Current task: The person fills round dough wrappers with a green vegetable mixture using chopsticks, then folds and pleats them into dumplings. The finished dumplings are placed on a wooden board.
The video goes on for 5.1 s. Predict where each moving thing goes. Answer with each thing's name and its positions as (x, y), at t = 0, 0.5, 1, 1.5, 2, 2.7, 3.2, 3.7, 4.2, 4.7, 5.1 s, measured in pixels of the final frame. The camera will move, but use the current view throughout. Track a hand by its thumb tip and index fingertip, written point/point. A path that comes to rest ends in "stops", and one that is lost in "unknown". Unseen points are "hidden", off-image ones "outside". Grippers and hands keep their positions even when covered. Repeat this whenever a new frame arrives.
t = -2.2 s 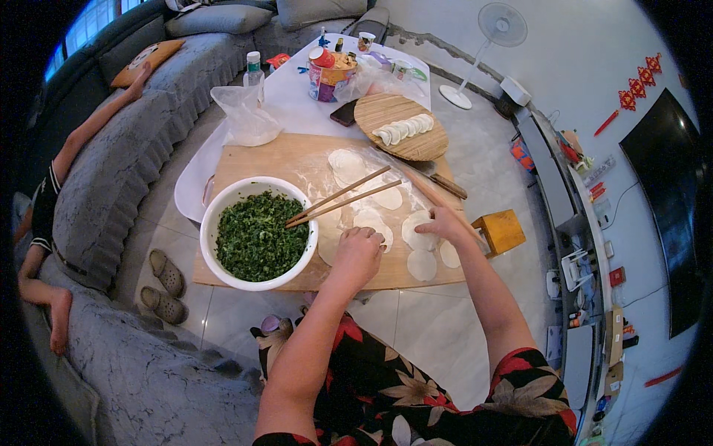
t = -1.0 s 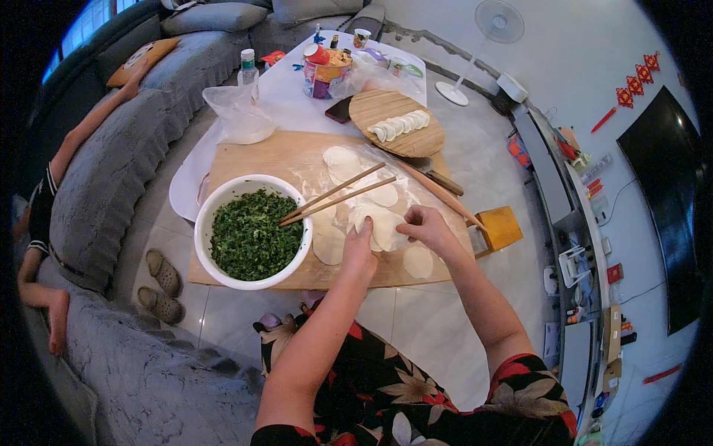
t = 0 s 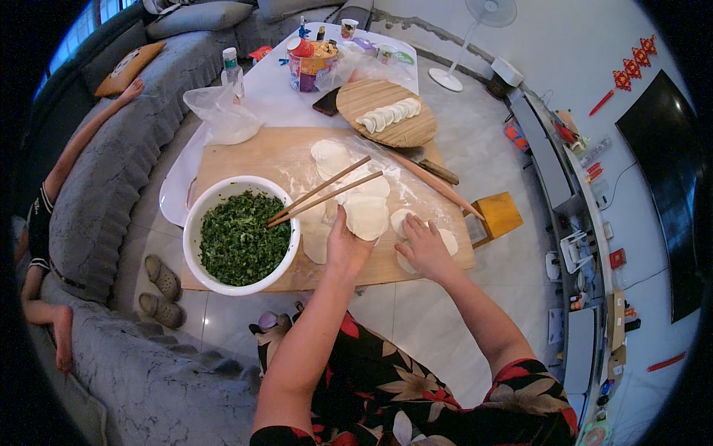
stack of dough wrappers: (367, 216) (367, 220) (370, 224) (369, 221) (376, 229) (361, 222) (363, 217) (365, 218) (370, 222) (367, 224) (357, 220)
left hand: (340, 206)/(360, 195) (347, 210)/(365, 203) (350, 210)/(372, 203) (347, 206)/(373, 201) (368, 219)/(370, 213) (353, 213)/(349, 204) (337, 203)/(357, 196) (343, 205)/(367, 196) (353, 205)/(372, 202) (360, 218)/(360, 210) (343, 212)/(346, 208)
right hand: (398, 246)/(407, 222) (380, 246)/(379, 230) (387, 232)/(388, 226) (383, 240)/(383, 232) (444, 202)/(439, 198) (424, 195)/(427, 195) (415, 218)/(423, 205) (381, 242)/(379, 225) (385, 217)/(388, 221) (440, 203)/(433, 200) (430, 202)/(420, 200)

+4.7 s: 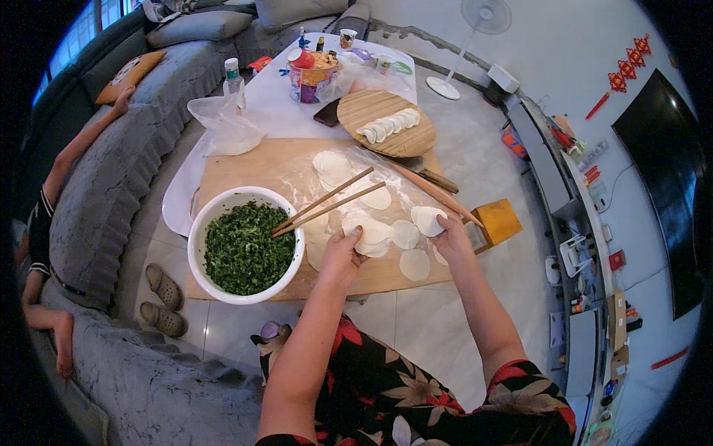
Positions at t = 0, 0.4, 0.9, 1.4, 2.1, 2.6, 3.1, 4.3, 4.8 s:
stack of dough wrappers: (368, 233) (358, 229) (360, 230) (367, 238) (381, 248) (370, 236) (367, 243) (358, 264) (357, 274)
round dough wrapper: (428, 220) (417, 220) (374, 261) (383, 265) stops
round dough wrapper: hidden hidden hidden hidden (392, 230) (413, 198) (405, 197) stops
left hand: (360, 227)/(360, 220) (344, 222)/(347, 218) (336, 223)/(350, 216) (368, 241)/(371, 232) (371, 239)/(373, 236) (357, 231)/(363, 224) (355, 230)/(359, 231) (357, 257)/(350, 248) (352, 265)/(345, 250)
right hand: (438, 211)/(431, 207) (428, 210)/(419, 208) (378, 274)/(377, 256) (377, 247)/(380, 232) (408, 223)/(397, 223) (408, 198)/(411, 192) (374, 259)/(369, 233) (452, 254)/(447, 246) (442, 231)/(440, 221)

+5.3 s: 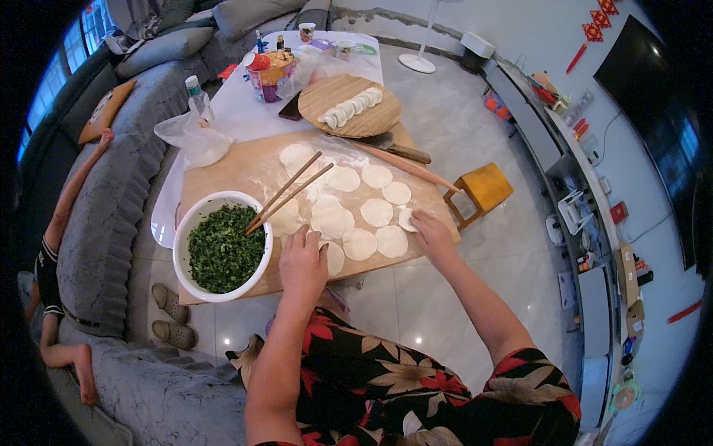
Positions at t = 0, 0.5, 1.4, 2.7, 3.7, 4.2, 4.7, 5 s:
pair of wooden chopsticks: (287, 193) (287, 193) (287, 193) (294, 177) (289, 186) (278, 199) stops
round dough wrapper: (410, 220) (416, 211) (416, 198) (254, 235) (182, 242) (181, 247) (187, 243) (188, 240)
left hand: (323, 249)/(316, 235) (328, 250)/(322, 236) (343, 249)/(338, 239) (235, 225)/(240, 209) (190, 233)/(177, 224) (186, 236)/(176, 230) (181, 240)/(180, 229) (182, 237)/(182, 225)
right hand: (418, 232)/(414, 220) (417, 223)/(417, 210) (426, 190)/(424, 184) (280, 177)/(278, 181) (279, 176)/(285, 185) (282, 179)/(287, 192) (271, 192)/(277, 201) (280, 184)/(285, 195)

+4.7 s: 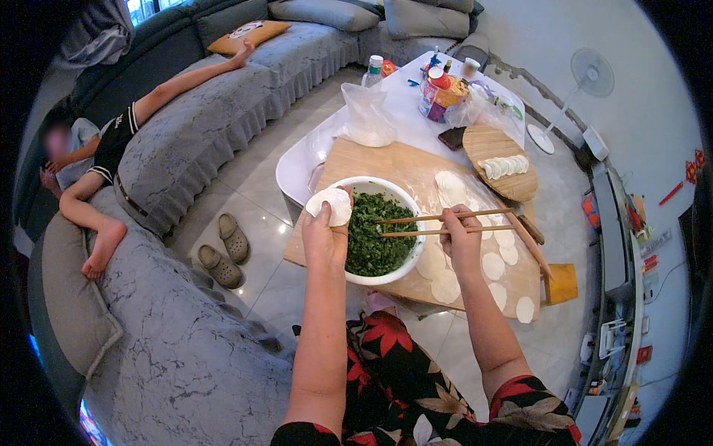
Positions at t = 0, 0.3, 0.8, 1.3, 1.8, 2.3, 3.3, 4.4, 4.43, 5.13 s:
pair of wooden chopsticks: (448, 224) (454, 224) (449, 220) (452, 228) (447, 226) (456, 221) (450, 218) (461, 218) stops
round dough wrapper: (330, 206) (334, 204) (336, 189) (333, 204) (336, 205) (349, 208) (371, 210) (381, 208) stops
left hand: (328, 200)/(328, 190) (331, 199)/(332, 187) (332, 183)/(334, 170) (326, 201)/(327, 190) (329, 200)/(329, 190) (342, 207)/(343, 193) (366, 215)/(371, 194) (378, 222)/(382, 192) stops
right hand: (446, 210)/(445, 219) (458, 208)/(456, 219) (455, 208)/(454, 217) (452, 214)/(450, 226) (453, 214)/(449, 224) (463, 209)/(458, 219) (445, 215)/(446, 219) (475, 205)/(473, 216) stops

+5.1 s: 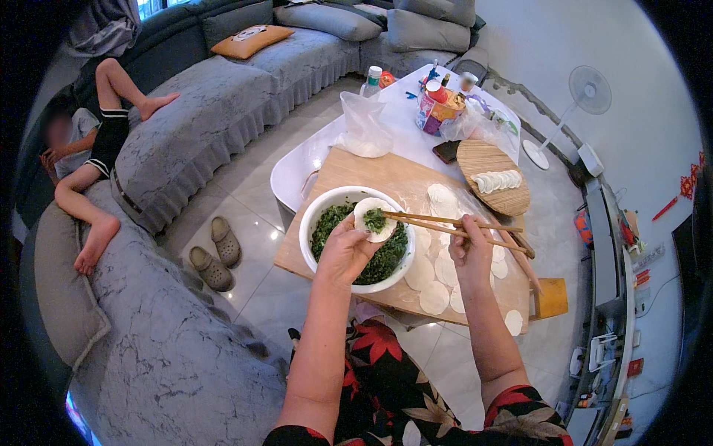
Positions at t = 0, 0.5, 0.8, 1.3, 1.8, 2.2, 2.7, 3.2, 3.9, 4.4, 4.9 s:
pair of wooden chopsticks: (453, 226) (449, 226) (452, 223) (451, 222) (455, 217) (444, 227) (436, 228) (435, 219) (435, 217) (443, 224) (438, 222)
round dough wrapper: (374, 220) (377, 220) (375, 220) (373, 222) (355, 216) (337, 212) (331, 211) (346, 215) (358, 217) (346, 214) (438, 261)
left hand: (370, 232)/(376, 205) (369, 233)/(377, 207) (368, 234)/(377, 206) (368, 234)/(375, 207) (348, 226)/(352, 202) (323, 212)/(331, 198) (317, 211)/(326, 198) (320, 206)/(339, 196) (327, 205)/(353, 197) (315, 204)/(338, 193) (423, 240)/(440, 241)
right hand: (469, 215)/(466, 226) (464, 212)/(460, 223) (469, 211)/(465, 222) (464, 207)/(460, 219) (467, 207)/(463, 217) (446, 213)/(445, 223) (437, 215)/(435, 225) (447, 209)/(443, 219) (447, 205)/(442, 216) (438, 213)/(437, 222) (465, 270)/(469, 273)

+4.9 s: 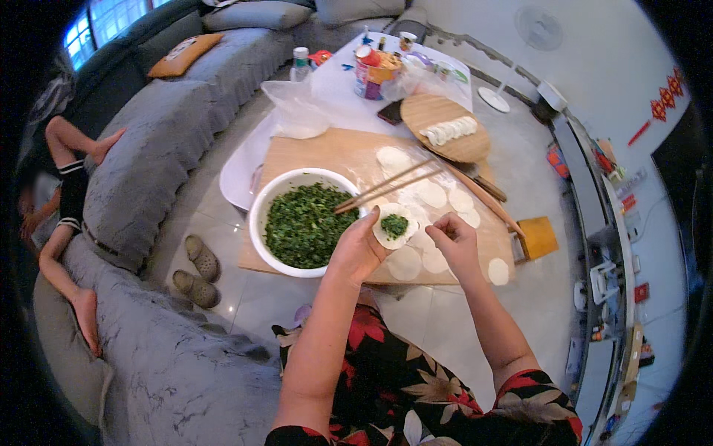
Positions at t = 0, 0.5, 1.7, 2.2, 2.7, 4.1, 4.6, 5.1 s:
round dough wrapper: (394, 225) (435, 243) (430, 229) stops
left hand: (373, 207)/(392, 204) (424, 227)/(437, 230) (434, 235)/(430, 217) stops
right hand: (426, 228)/(432, 230) (442, 263)/(447, 257) (441, 234)/(442, 226) (447, 232)/(447, 229) (445, 228)/(445, 229) stops

